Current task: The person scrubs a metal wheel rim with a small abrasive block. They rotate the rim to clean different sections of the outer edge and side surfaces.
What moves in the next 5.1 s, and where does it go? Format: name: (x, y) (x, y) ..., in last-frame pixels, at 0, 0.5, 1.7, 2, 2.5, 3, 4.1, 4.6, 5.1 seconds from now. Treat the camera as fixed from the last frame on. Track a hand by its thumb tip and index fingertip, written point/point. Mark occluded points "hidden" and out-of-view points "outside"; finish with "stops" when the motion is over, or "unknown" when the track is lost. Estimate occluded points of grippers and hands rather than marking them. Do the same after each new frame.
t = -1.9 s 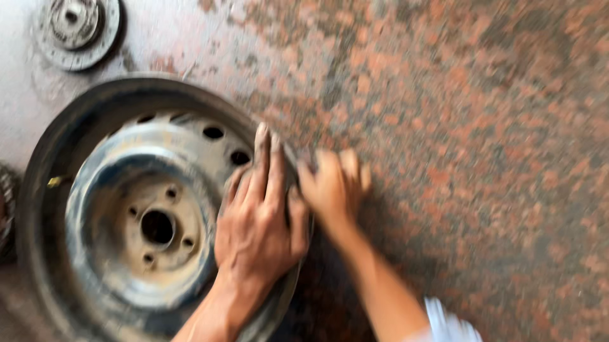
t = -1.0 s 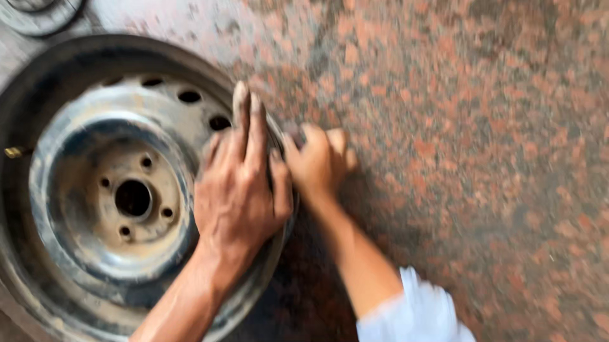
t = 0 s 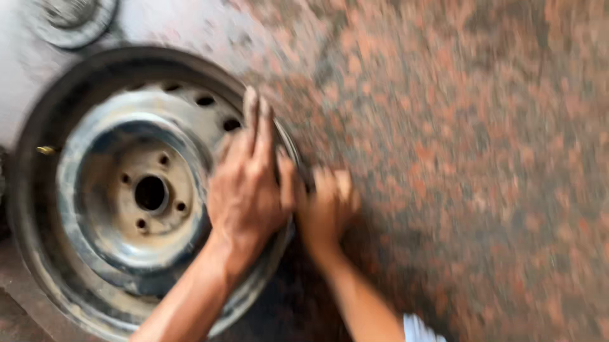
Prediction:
steel wheel rim: (153, 191) (155, 195) (140, 168) (140, 173) (138, 167) (140, 165) (134, 164) stops
small abrasive block: (308, 181) (297, 144) (311, 119) (313, 126) (312, 130) (313, 138) (307, 108) (314, 154) (310, 128)
left hand: (283, 164)/(257, 105) (281, 164)/(258, 105) (271, 128)/(253, 91) (270, 139)/(257, 96) (269, 136)/(257, 92) (268, 135)/(255, 94) (266, 137)/(254, 94) (267, 136)/(253, 94) (264, 132)/(251, 93)
right hand: (293, 183)/(307, 180) (286, 145)/(302, 142) (297, 153)/(287, 133) (305, 163)/(290, 140) (300, 171)/(288, 148) (299, 169)/(283, 145) (306, 154)/(287, 130) (304, 183)/(290, 161) (298, 166)/(289, 144)

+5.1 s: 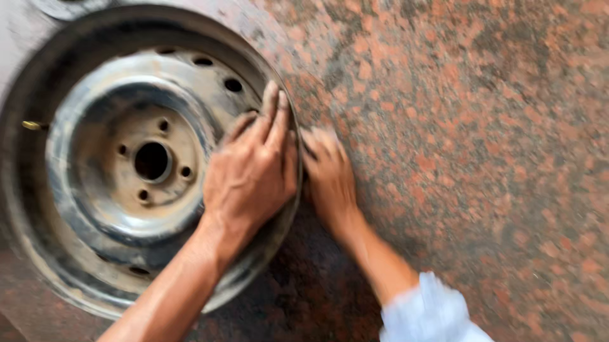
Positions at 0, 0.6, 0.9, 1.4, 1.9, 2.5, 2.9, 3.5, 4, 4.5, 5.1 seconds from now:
steel wheel rim: (151, 161) (148, 162) (149, 163) (152, 163) (151, 164) (154, 156) (150, 155) (128, 167) (177, 180) (185, 183) (185, 180)
small abrasive block: (324, 134) (325, 163) (326, 165) (326, 128) (326, 167) (313, 97) (316, 104) (359, 176) (339, 154) (343, 182) (332, 137)
left hand: (289, 138)/(278, 97) (291, 135)/(281, 90) (290, 139)/(281, 92) (291, 136)/(280, 96) (291, 143)/(282, 96) (292, 142)/(281, 93) (293, 134)/(282, 88) (242, 264)/(273, 209) (330, 223)/(318, 172) (310, 174)/(315, 126) (303, 167)/(316, 123)
right hand: (308, 172)/(301, 148) (306, 186)/(295, 162) (309, 179)/(299, 155) (312, 169)/(302, 142) (314, 199)/(299, 174) (308, 140)/(290, 116) (299, 135)/(292, 119) (357, 194)/(353, 172) (333, 185)/(320, 162) (331, 197)/(319, 174) (332, 176)/(314, 145)

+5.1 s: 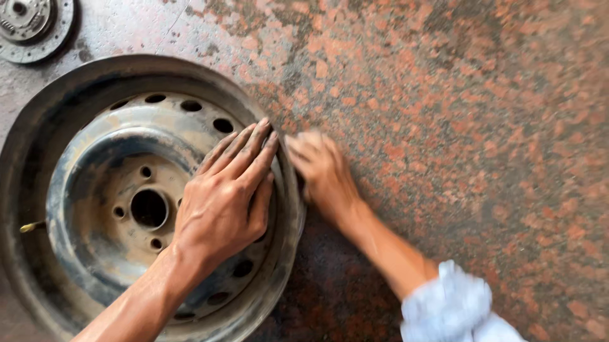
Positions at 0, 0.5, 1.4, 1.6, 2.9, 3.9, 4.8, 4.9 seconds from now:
steel wheel rim: (148, 208) (148, 208) (145, 205) (140, 207) (151, 214) (151, 210) (155, 195) (154, 197)
small abrasive block: (306, 139) (321, 167) (305, 125) (318, 166) (313, 160) (314, 158) (310, 142) (309, 142)
left hand: (265, 178)/(271, 134) (265, 181)/(272, 136) (263, 174)/(271, 132) (264, 177)/(272, 133) (271, 181)/(274, 138) (271, 177)/(275, 135) (272, 167)/(277, 126) (273, 168)/(277, 126)
right hand: (313, 177)/(290, 150) (320, 186)/(295, 160) (310, 172)/(290, 151) (317, 193)/(294, 172) (297, 155)/(317, 137) (300, 162)/(312, 159) (297, 146)/(313, 148) (296, 146)/(310, 148)

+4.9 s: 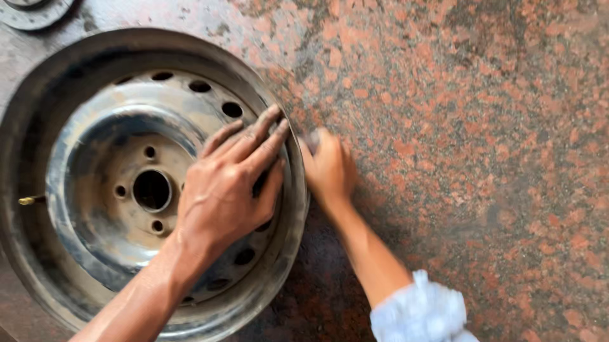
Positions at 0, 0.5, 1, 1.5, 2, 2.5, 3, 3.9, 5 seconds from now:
small abrasive block: (313, 140) (320, 167) (313, 147) (318, 192) (292, 119) (314, 158) (322, 184) (321, 166) (317, 178)
left hand: (276, 165)/(283, 123) (274, 175)/(281, 132) (274, 172)/(283, 132) (271, 172)/(280, 128) (269, 179)/(279, 137) (267, 169)/(279, 126) (271, 164)/(280, 124) (269, 162)/(282, 121) (269, 172)/(283, 129)
right hand: (300, 143)/(314, 145) (301, 166)/(314, 166) (300, 156)/(315, 160) (302, 169)/(318, 159) (285, 130)/(304, 121) (299, 156)/(316, 164) (303, 183)/(321, 172) (306, 171)/(322, 168) (305, 177)/(326, 163)

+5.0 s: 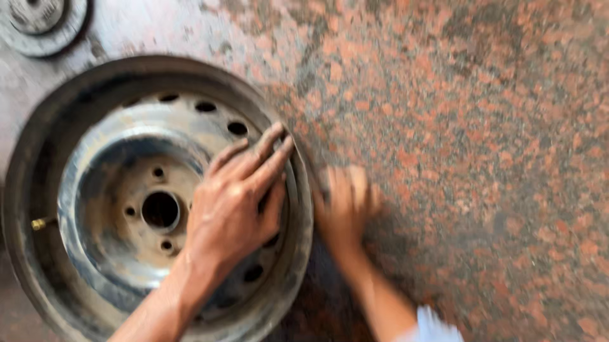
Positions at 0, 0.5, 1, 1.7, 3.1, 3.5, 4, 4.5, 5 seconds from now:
steel wheel rim: (160, 210) (158, 208) (162, 207) (147, 204) (154, 216) (157, 213) (154, 219) (152, 211) (149, 204)
small abrasive block: (323, 182) (322, 196) (319, 151) (309, 176) hidden hidden hidden hidden hidden
left hand: (276, 181)/(288, 138) (284, 173)/(273, 155) (298, 173)/(276, 150) (298, 213)/(271, 160) (300, 201)/(277, 165) (301, 202)/(276, 170) (300, 206)/(275, 174) (301, 207)/(277, 165) (294, 209)/(272, 171)
right hand: (311, 183)/(331, 168) (307, 199)/(326, 188) (314, 157)/(329, 152) (295, 179)/(312, 175) (321, 216)/(308, 186) (314, 217)/(303, 192) (317, 183)/(301, 159) (310, 209)/(298, 186) (300, 159)/(287, 143)

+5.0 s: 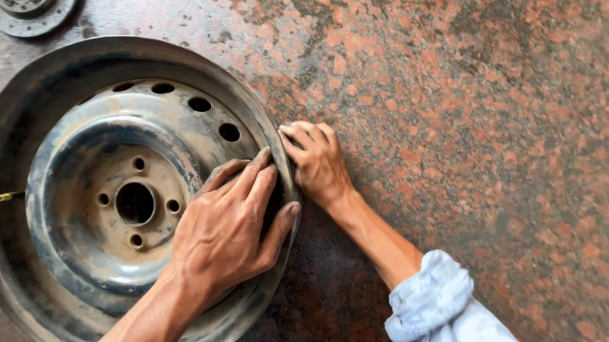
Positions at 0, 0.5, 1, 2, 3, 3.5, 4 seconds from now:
steel wheel rim: (136, 201) (128, 203) (141, 204) (140, 217) (266, 296) outside (235, 263)
left hand: (292, 210)/(270, 169) (289, 209)/(265, 167) (295, 208)/(271, 170) (326, 181)/(267, 163) outside/(146, 240) unknown
right hand: (297, 158)/(284, 140) (308, 177)/(286, 153) (301, 195)/(296, 167) (300, 223)/(298, 193) outside outside/(437, 233) unknown

